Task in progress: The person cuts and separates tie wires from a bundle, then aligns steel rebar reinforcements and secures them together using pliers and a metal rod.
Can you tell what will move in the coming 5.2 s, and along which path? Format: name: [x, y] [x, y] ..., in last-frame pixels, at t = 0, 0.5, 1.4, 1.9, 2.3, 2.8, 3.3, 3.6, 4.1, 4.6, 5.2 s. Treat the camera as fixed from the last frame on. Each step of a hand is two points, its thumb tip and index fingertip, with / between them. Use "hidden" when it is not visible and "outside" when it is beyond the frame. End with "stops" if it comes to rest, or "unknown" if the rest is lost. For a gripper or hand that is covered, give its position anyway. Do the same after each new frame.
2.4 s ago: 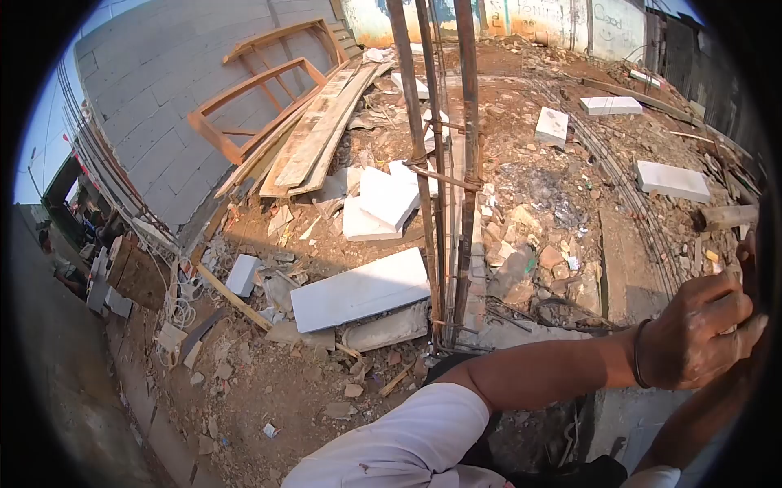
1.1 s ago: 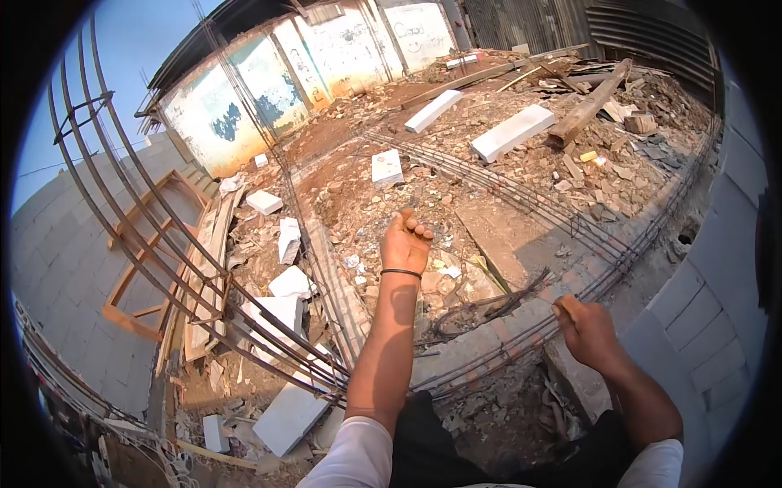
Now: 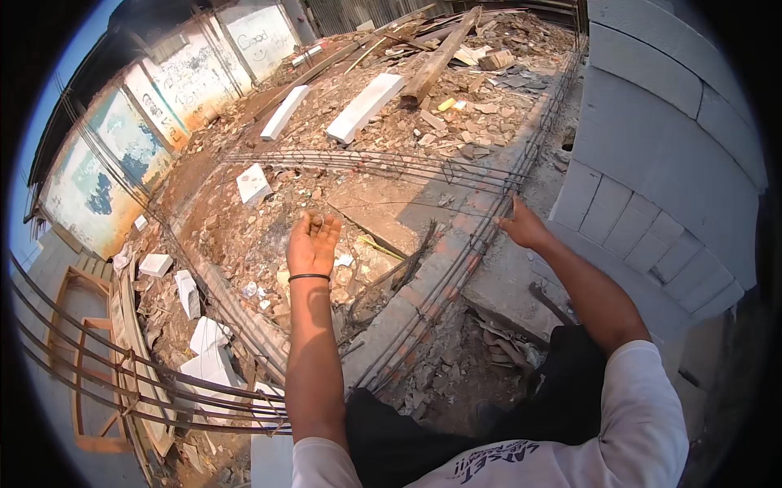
thin tie wire: [415, 205] [376, 218] [377, 307] [389, 344] [410, 301] [397, 343] [415, 245] [399, 292] [405, 280] [416, 272] [405, 282]
left hand: [300, 213]/[308, 212] [241, 239]/[249, 233] [211, 258]/[217, 251] [198, 253]/[205, 249] [197, 245]/[206, 243] [209, 249]/[218, 248] [217, 249]/[226, 249] [220, 254]/[227, 254] [218, 258]/[227, 258] [221, 265]/[234, 263] [216, 276]/[231, 268]
right hand: [496, 218]/[512, 192] [493, 217]/[495, 207] [578, 335]/[583, 334] [592, 368]/[589, 367] [609, 319]/[605, 312] [619, 331]/[620, 325] [636, 275]/[636, 277] [631, 331]/[633, 324] [634, 289]/[636, 289] [630, 273]/[630, 278] [623, 283]/[625, 277]

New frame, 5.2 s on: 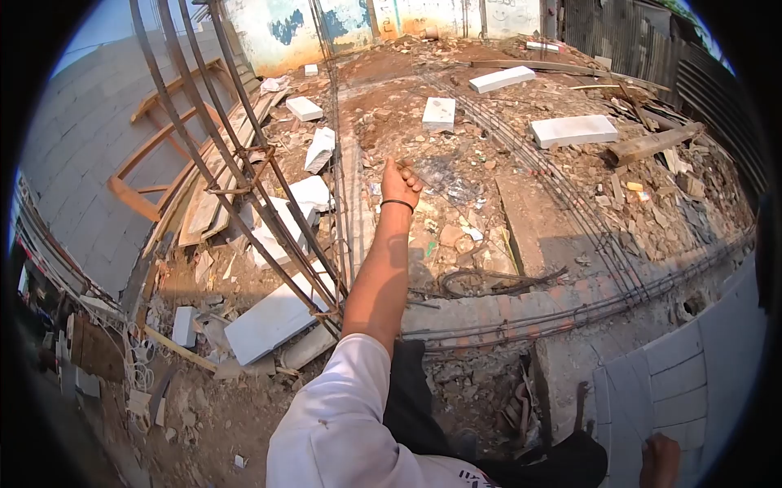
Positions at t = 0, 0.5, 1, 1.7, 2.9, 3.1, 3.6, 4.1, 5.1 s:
thin tie wire: [556, 299] [545, 303] [576, 292] [609, 282] [578, 263] [668, 243] [617, 232] [660, 274] [592, 313]
left hand: [386, 157]/[406, 162] [383, 159]/[398, 168] [388, 162]/[398, 176] [398, 167]/[406, 175] [405, 153]/[408, 160] [461, 157]/[461, 166] [477, 142]/[481, 151] [557, 182]/[553, 189] [574, 242]/[572, 241]
right hand: [657, 437]/[660, 435] [651, 448]/[650, 448] [686, 428]/[681, 434] [714, 418]/[711, 417] [671, 377]/[680, 384] unknown

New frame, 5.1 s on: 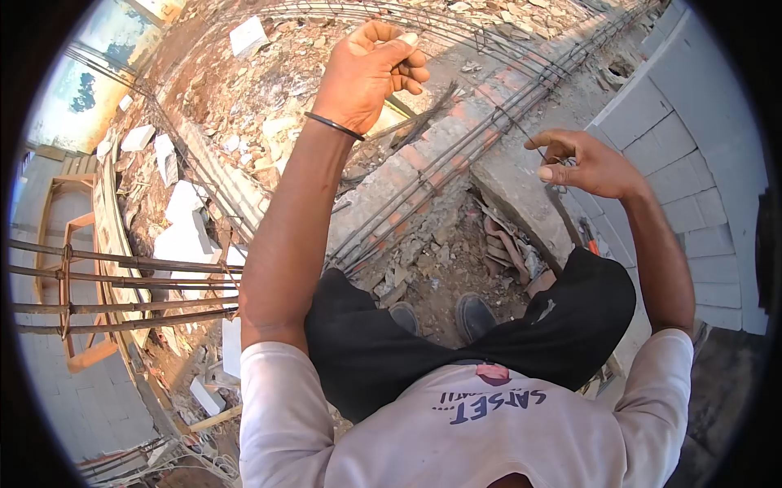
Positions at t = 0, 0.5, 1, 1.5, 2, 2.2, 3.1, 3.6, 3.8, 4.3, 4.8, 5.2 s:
thin tie wire: [501, 112] [480, 159] [470, 177] [469, 181] [431, 172] [430, 173] [456, 150] [437, 189] stops
orange-handled pliers: [591, 242] [591, 242] [591, 242] [591, 242] [591, 242] [591, 242] [591, 242] [591, 242] [591, 242] [592, 242] [598, 230] [526, 234]
left hand: [410, 40]/[407, 41] [431, 173]/[416, 187] [433, 177]/[433, 198] [432, 173]/[431, 195] [427, 174]/[430, 189] [429, 175]/[432, 191] [430, 174]/[433, 187] [431, 174]/[433, 196] [431, 174]/[432, 196] stops
right hand: [539, 149]/[533, 145] [530, 147]/[532, 164] [503, 176]/[515, 184] [504, 187]/[503, 185] [450, 161]/[449, 160] [447, 166]/[443, 170] [480, 141]/[479, 137] [539, 302]/[539, 298] [561, 277]/[565, 271] [596, 254]/[600, 255] [601, 246]/[606, 249] [510, 252]/[502, 251]

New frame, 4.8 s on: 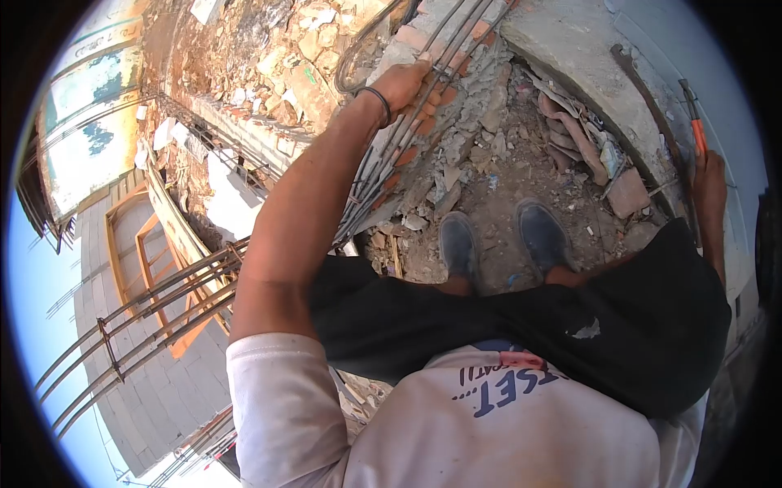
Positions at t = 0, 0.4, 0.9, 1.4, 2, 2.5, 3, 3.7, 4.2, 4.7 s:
orange-handled pliers: [699, 134] [558, 155] [516, 134] [514, 94] [502, 126] [516, 136] [491, 122] [501, 119] [495, 103] [483, 117]
right hand: [698, 149]/[704, 154] [567, 158]/[558, 152] [515, 131]/[511, 124] [514, 115]/[515, 106] [510, 142]/[513, 135] [531, 154]/[531, 142] [493, 120]/[493, 116] [511, 141]/[508, 122] [505, 118]/[509, 116] [495, 126]/[495, 120]

